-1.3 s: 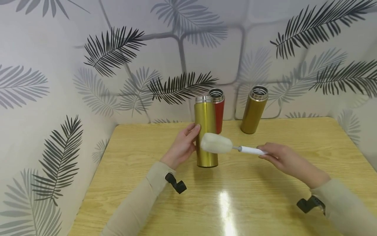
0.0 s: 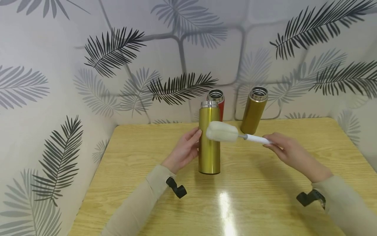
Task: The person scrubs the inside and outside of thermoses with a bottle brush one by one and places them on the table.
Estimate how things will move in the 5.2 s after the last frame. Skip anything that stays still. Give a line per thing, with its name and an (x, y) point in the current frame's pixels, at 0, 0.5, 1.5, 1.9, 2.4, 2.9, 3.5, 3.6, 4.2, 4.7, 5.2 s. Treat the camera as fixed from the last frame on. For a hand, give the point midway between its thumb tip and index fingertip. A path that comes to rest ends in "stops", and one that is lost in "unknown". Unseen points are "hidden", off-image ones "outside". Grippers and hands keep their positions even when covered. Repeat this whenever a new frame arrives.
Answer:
gold thermos: (210, 138) (212, 143) (203, 130) (202, 129) (209, 139) (211, 142) (205, 130) (203, 129) (203, 129) (211, 138) (209, 141)
white sponge bottle brush: (244, 136) (248, 127) (240, 153) (240, 156) (244, 136) (247, 126) (242, 144) (241, 150) (244, 151) (248, 137) (247, 128)
left hand: (204, 128) (208, 133) (199, 124) (197, 123) (203, 130) (207, 134) (201, 125) (199, 124) (199, 126) (206, 133) (207, 132)
right hand: (257, 141) (261, 136) (253, 155) (256, 155) (257, 141) (260, 136) (254, 148) (254, 151) (258, 151) (262, 141) (261, 133)

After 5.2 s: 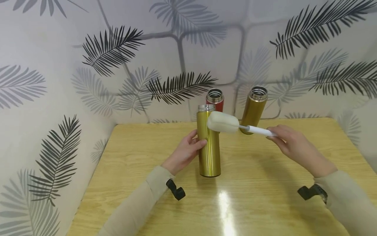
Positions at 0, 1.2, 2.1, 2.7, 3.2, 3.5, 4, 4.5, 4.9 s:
gold thermos: (209, 141) (200, 129) (207, 139) (210, 139) (203, 131) (199, 127) (192, 121) (199, 120) (194, 120)
white sponge bottle brush: (246, 128) (240, 156) (243, 136) (244, 131) (240, 152) (240, 161) (243, 154) (237, 148) (240, 149)
left hand: (206, 132) (196, 124) (206, 133) (207, 133) (201, 126) (198, 123) (193, 120) (199, 121) (195, 122)
right hand: (261, 133) (253, 153) (256, 139) (257, 139) (252, 153) (256, 159) (258, 154) (251, 148) (254, 149)

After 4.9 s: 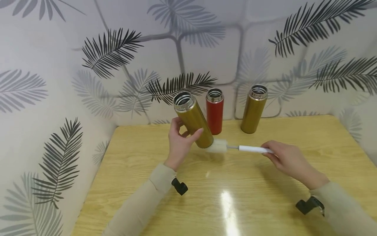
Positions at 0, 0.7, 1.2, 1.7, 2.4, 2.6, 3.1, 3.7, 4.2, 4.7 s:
gold thermos: (194, 121) (195, 122) (184, 124) (151, 122) (127, 120) (124, 121) stops
white sponge bottle brush: (241, 148) (241, 148) (241, 156) (250, 156) (254, 158) (253, 159) (252, 156) (252, 151) (260, 153) (278, 149)
left hand: (195, 122) (196, 123) (186, 124) (156, 122) (133, 120) (131, 121) (131, 121) (118, 122) (137, 119) (178, 114)
right hand: (255, 148) (257, 149) (258, 155) (266, 156) (271, 158) (269, 159) (268, 156) (271, 154) (281, 151) (298, 143)

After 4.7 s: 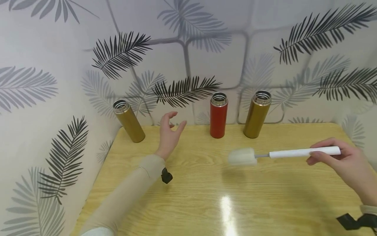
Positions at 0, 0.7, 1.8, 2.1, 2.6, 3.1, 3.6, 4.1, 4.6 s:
red thermos: (219, 115) (219, 115) (219, 116) (216, 119) (215, 136) (221, 149) (220, 154) stops
white sponge bottle brush: (282, 154) (290, 160) (286, 157) (289, 155) (291, 150) (288, 150) (287, 148) (295, 127) (286, 116)
left hand: (183, 116) (208, 116) (218, 111) (217, 114) (215, 130) (220, 143) (220, 148) stops
right hand: (302, 148) (306, 141) (300, 138) (303, 136) (306, 132) (303, 132) (302, 131) (318, 115) (319, 102)

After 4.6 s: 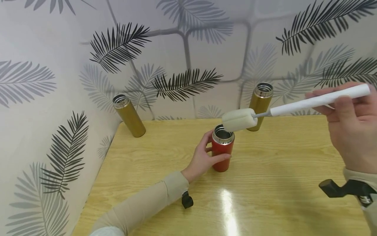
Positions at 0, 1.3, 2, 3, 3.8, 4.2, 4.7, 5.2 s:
red thermos: (222, 149) (222, 151) (223, 151) (229, 146) (228, 142) (224, 139) (226, 139) (217, 137)
white sponge bottle brush: (289, 109) (262, 110) (257, 111) (250, 127) (240, 134) (239, 135) (242, 132) (243, 130)
left hand: (222, 140) (223, 143) (223, 143) (231, 143) (228, 139) (224, 136) (224, 136) (216, 135)
right hand: (323, 93) (277, 94) (267, 94) (254, 117) (243, 130) (242, 131) (253, 120) (262, 121)

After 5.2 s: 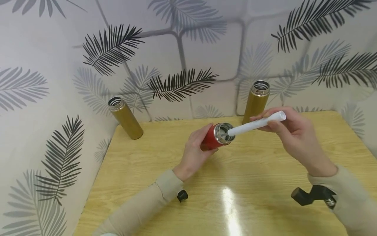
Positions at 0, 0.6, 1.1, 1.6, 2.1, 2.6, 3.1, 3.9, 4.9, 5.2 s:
red thermos: (214, 137) (220, 140) (219, 140) (221, 141) (218, 142) (218, 142) (219, 144) (208, 140) stops
white sponge bottle brush: (239, 130) (234, 137) (239, 132) (237, 136) (241, 132) (246, 129) (255, 128) (272, 119) (277, 108) (273, 112)
left hand: (214, 135) (219, 138) (217, 138) (219, 141) (217, 141) (216, 141) (217, 143) (211, 139) (206, 140) (207, 140)
right hand: (258, 121) (241, 134) (259, 123) (246, 129) (263, 117) (268, 113) (278, 110) (300, 103) (312, 97) (303, 101)

